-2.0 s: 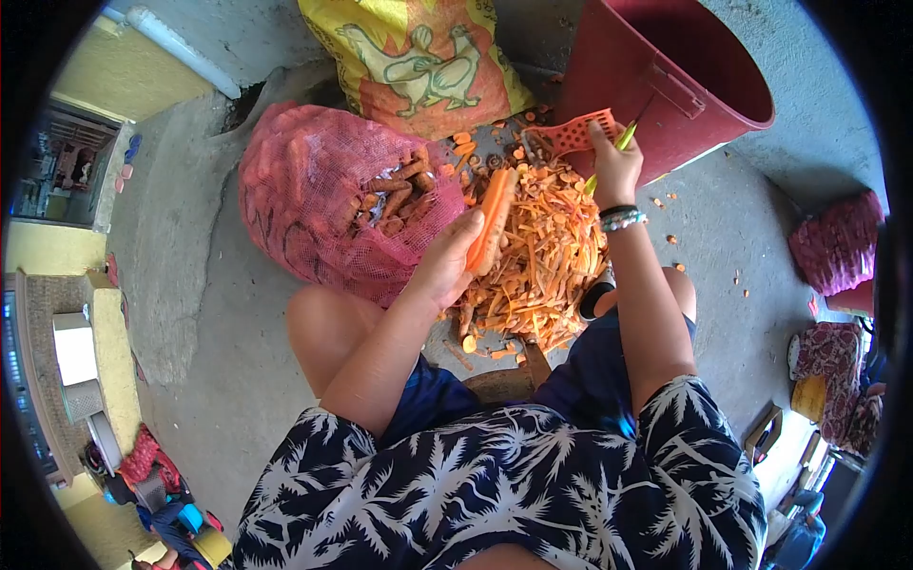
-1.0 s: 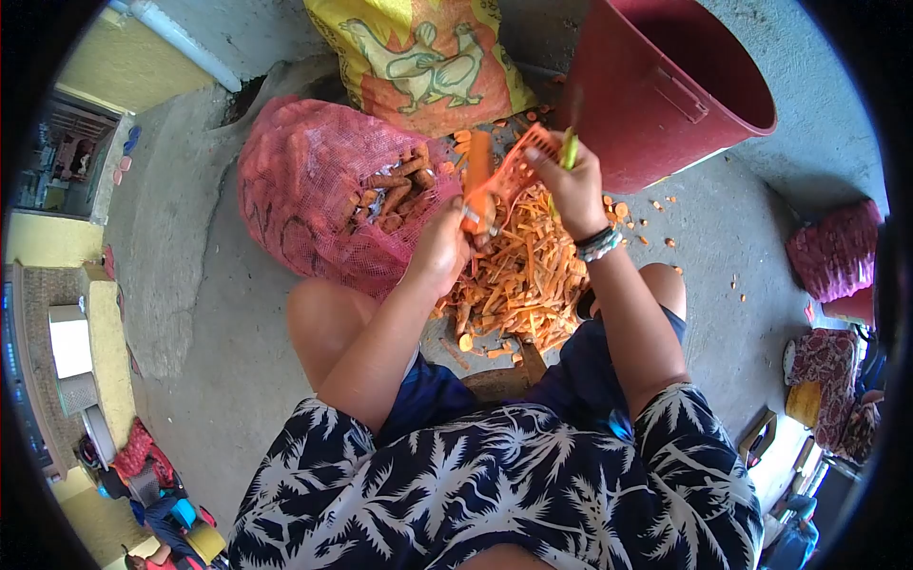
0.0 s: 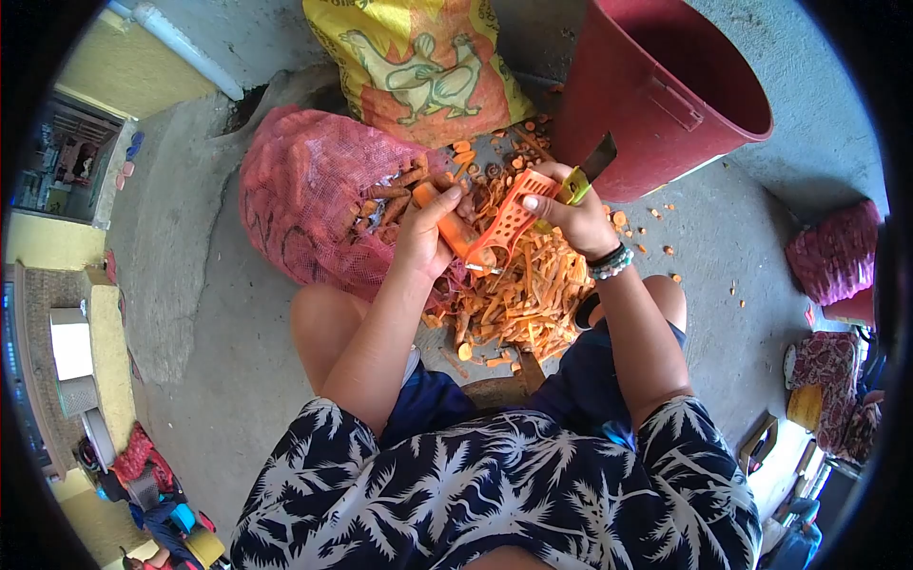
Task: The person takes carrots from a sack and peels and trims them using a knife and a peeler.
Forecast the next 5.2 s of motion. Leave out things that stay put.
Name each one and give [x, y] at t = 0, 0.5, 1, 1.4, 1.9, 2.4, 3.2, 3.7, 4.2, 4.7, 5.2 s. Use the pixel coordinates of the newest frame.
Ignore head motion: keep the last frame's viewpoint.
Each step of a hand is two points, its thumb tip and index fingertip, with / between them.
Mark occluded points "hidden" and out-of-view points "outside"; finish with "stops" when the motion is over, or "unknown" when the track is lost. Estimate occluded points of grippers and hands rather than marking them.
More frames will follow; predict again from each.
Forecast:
carrot: [454, 228] [445, 228] [446, 230] [444, 231] [451, 207] [495, 220] [491, 222] [503, 214] [524, 222] [482, 211] [467, 200]
orange plastic peeler: [514, 217] [506, 213] [507, 216] [506, 218] [554, 187] [534, 203] [530, 181] [589, 153] [594, 160] [548, 201] [553, 188]
green-handled knife: [576, 182] [565, 180] [565, 180] [563, 182] [600, 157] [578, 161] [592, 167] [630, 172] [634, 166] [577, 221] [588, 209]
left hand: [455, 191]/[450, 181] [440, 196]/[442, 166] [438, 204]/[443, 172] [438, 207]/[442, 174] [402, 178]/[433, 182] [488, 217]/[512, 213] [497, 247]/[497, 230] [502, 251]/[506, 225] [518, 260]/[524, 238] [489, 229]/[479, 197] [469, 201]/[450, 192]
right hand: [524, 200]/[523, 179] [520, 193]/[517, 175] [519, 194]/[516, 177] [517, 198]/[513, 177] [573, 157]/[558, 151] [549, 165]/[534, 158] [549, 163]/[561, 164] [606, 148]/[606, 148] [610, 148]/[614, 148] [569, 194]/[564, 193] [574, 181]/[571, 180]

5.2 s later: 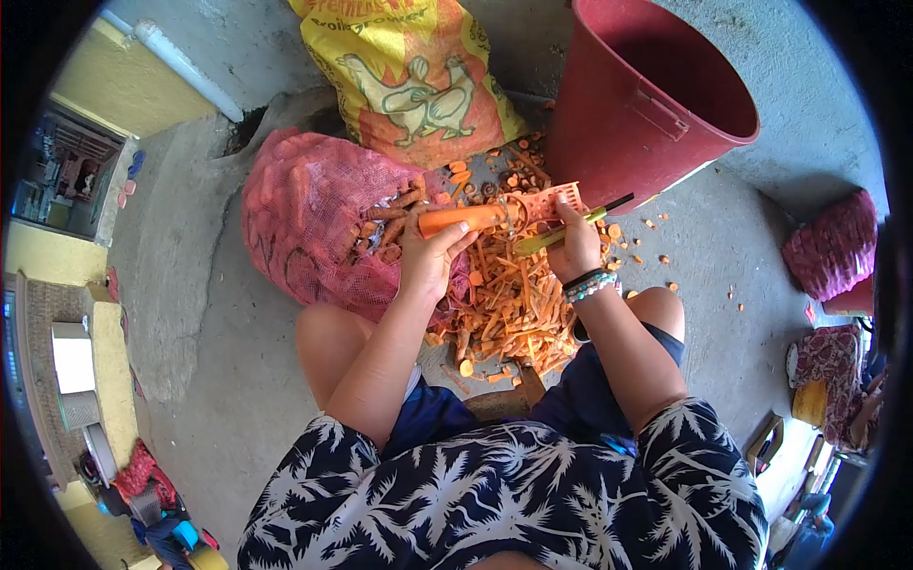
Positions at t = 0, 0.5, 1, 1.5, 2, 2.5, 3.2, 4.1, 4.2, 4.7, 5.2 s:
carrot: [462, 219] [483, 247] [478, 246] [481, 249] [490, 248] [487, 249] [457, 237] [683, 43] [707, 26] hidden hidden
orange plastic peeler: [544, 205] [536, 192] [513, 200] [513, 205] [551, 183] [585, 165] [598, 180] [617, 169] [607, 169] [566, 165] [547, 164]
green-handled knife: [578, 224] [587, 196] [560, 192] [554, 202] [585, 191] [620, 182] [631, 195] [641, 190] [631, 189] [588, 179] [568, 174]
left hand: [463, 221]/[446, 212] [500, 275]/[501, 248] [495, 267]/[494, 249] [494, 275]/[499, 252] [489, 284]/[482, 257] [490, 291]/[494, 276] [442, 218]/[477, 233] outside [467, 48]/[451, 44] [357, 255]/[347, 251] [349, 224]/[334, 213]
right hand: [563, 197]/[561, 196] [556, 178]/[564, 172] [521, 194]/[534, 181] [505, 211]/[534, 185] [544, 184]/[574, 169] [579, 162]/[604, 157] [604, 171]/[614, 166] [624, 163]/[630, 159] [614, 162]/[619, 159] [569, 158]/[575, 156] [548, 158]/[553, 156]

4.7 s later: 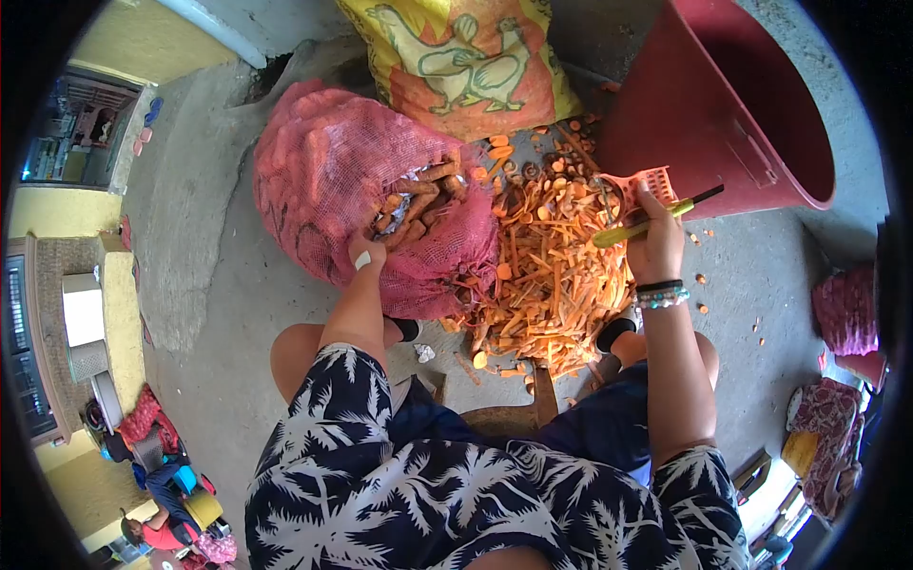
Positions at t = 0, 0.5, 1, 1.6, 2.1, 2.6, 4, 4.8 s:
thick tapered carrot: hidden [373, 204] [432, 235] [496, 298] [524, 304] [507, 305] [498, 300] [467, 256]
orange plastic peeler: [638, 192] [615, 185] [613, 192] [581, 344] [590, 351] [549, 305] [513, 335] [533, 328]
green-handled knife: [660, 217] [638, 204] [642, 212] [591, 315] [588, 303] [544, 268] [537, 282] [516, 279]
left hand: [376, 235]/[365, 228] [370, 199]/[354, 185] [426, 225]/[417, 199] [504, 351]/[499, 305] [514, 344]/[507, 303] [513, 341]/[511, 324] [482, 333]/[493, 288] [469, 290]/[461, 255]
right hand: [644, 186]/[651, 184] [618, 179]/[624, 176] [618, 185]/[629, 182] [581, 333]/[573, 307] [582, 330]/[577, 290] [553, 301]/[544, 266] [514, 303]/[507, 282] [527, 305]/[522, 280]

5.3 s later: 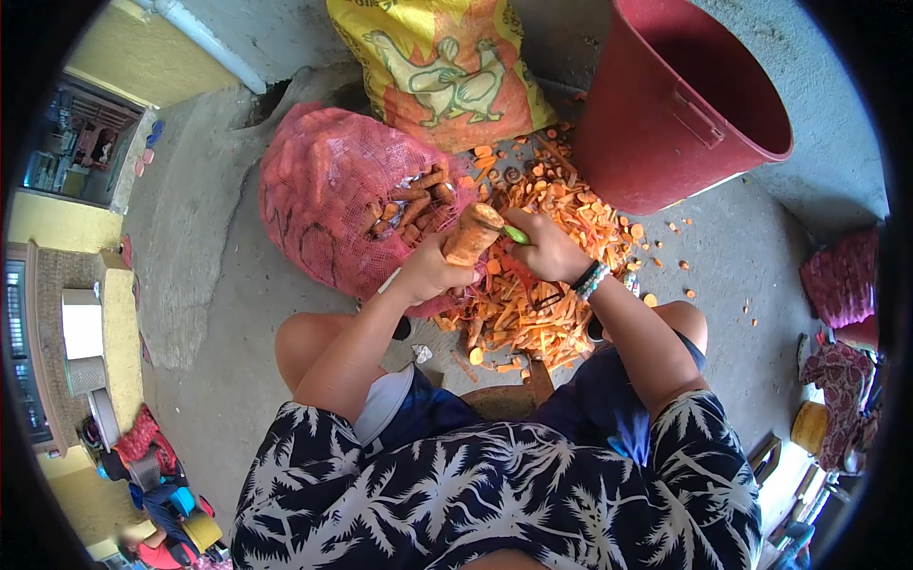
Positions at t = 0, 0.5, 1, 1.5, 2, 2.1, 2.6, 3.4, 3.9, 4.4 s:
thick tapered carrot: [472, 235] [471, 231] [479, 249] [499, 259] [458, 221] [483, 228] [501, 270] [503, 248] [511, 250] [534, 272]
orange plastic peeler: [531, 278] [537, 279] [544, 284] [548, 263] [566, 203] [563, 211] [574, 236] [563, 233] [612, 174] [617, 172]
green-handled knife: [508, 231] [507, 231] [516, 242] [556, 215] [590, 192] [605, 209] [623, 249] [607, 235] [642, 187] [651, 174]
left hand: [473, 272]/[469, 258] [465, 264]/[452, 246] [473, 288]/[474, 271] [490, 290]/[491, 282] [481, 244]/[470, 213] [475, 235]/[463, 209] [490, 250]/[518, 253] [481, 225]/[511, 219] [491, 229]/[526, 234] [509, 243]/[538, 247]
right hand: [515, 250]/[507, 227] [517, 252]/[508, 235] [519, 250]/[508, 236] [542, 241]/[544, 237] [570, 204]/[575, 202] [575, 200]/[574, 202] [583, 233]/[593, 224] [569, 231]/[601, 199] [601, 177]/[628, 164] [611, 175]/[637, 159]

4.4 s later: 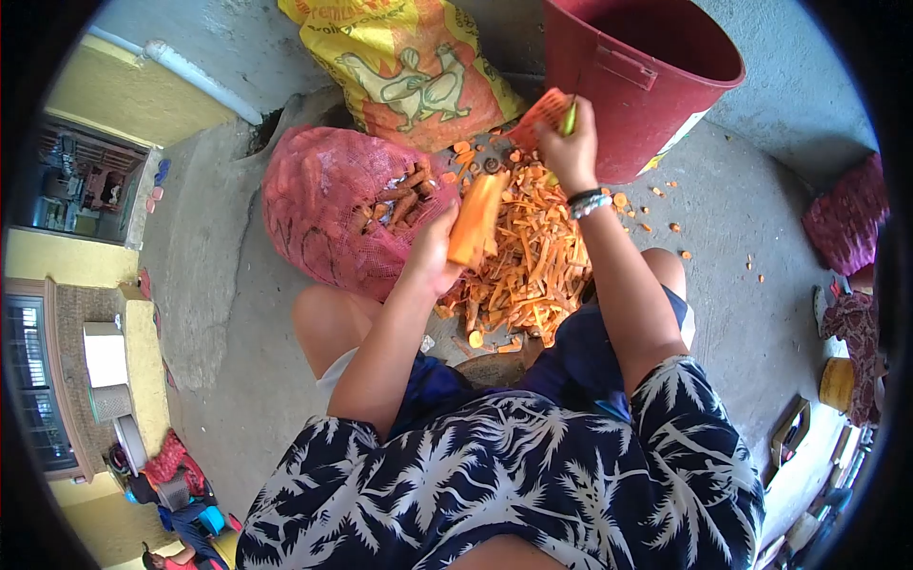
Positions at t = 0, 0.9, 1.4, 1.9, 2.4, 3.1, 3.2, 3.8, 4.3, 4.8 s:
thick tapered carrot: [476, 219] [445, 196] [443, 199] [439, 204] [455, 211] [444, 202] [441, 197] [442, 204] [436, 195] [425, 186]
orange plastic peeler: [538, 121] [473, 169] [481, 172] [508, 128] [541, 114] [520, 121] [495, 155] [485, 158] [488, 128] [507, 118]
green-handled knife: [571, 115] [514, 146] [527, 157] [549, 130] [573, 118] [558, 125] [537, 155] [530, 148] [528, 125] [539, 122]
left hand: [447, 196]/[477, 198] [427, 184]/[451, 173] [424, 184]/[449, 176] [419, 186]/[447, 178] [434, 191]/[466, 192] [428, 186]/[459, 183] [423, 181]/[451, 173] [421, 185]/[447, 182] [415, 182]/[437, 178] [409, 168]/[438, 174]
right hand: [533, 125]/[555, 106] [477, 159]/[485, 134] [490, 161]/[505, 132] [512, 130]/[534, 106] [536, 113]/[555, 96] [522, 125]/[544, 102] [501, 153]/[524, 125] [492, 153]/[510, 123] [492, 128]/[512, 104] [507, 116]/[526, 102]

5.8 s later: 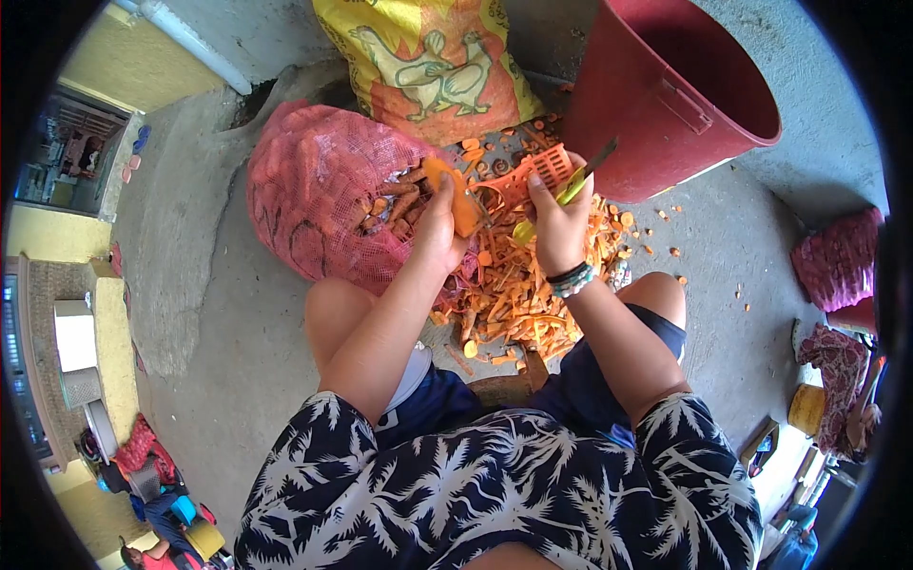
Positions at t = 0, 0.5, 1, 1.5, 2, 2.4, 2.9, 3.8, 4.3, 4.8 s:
thick tapered carrot: [455, 197] [447, 192] [454, 196] [466, 198] [465, 198] [479, 214] [488, 206] [495, 206] [484, 225] [601, 18]
orange plastic peeler: [524, 180] [574, 148] [529, 168] [521, 168] [529, 159] [547, 141] [509, 174] [587, 135] [620, 145] [652, 141]
green-handled knife: [573, 185] [611, 168] [578, 171] [570, 163] [579, 157] [591, 152] [548, 160] [628, 153] [650, 170] [669, 179]
left hand: [444, 177]/[469, 175] [413, 172]/[444, 167] [421, 169]/[452, 170] [443, 168]/[473, 174] [446, 177]/[473, 176] [463, 178]/[492, 190] [504, 244]/[505, 195] [494, 242]/[489, 198] [482, 253]/[469, 230] [579, 78]/[548, 26]
right hand: [534, 174]/[558, 152] [572, 151]/[597, 142] [543, 162]/[561, 142] [530, 162]/[548, 133] [541, 153]/[557, 128] [557, 141]/[577, 120] [523, 163]/[536, 133] [595, 134]/[618, 124] [630, 142]/[651, 147] [665, 147]/[676, 150]

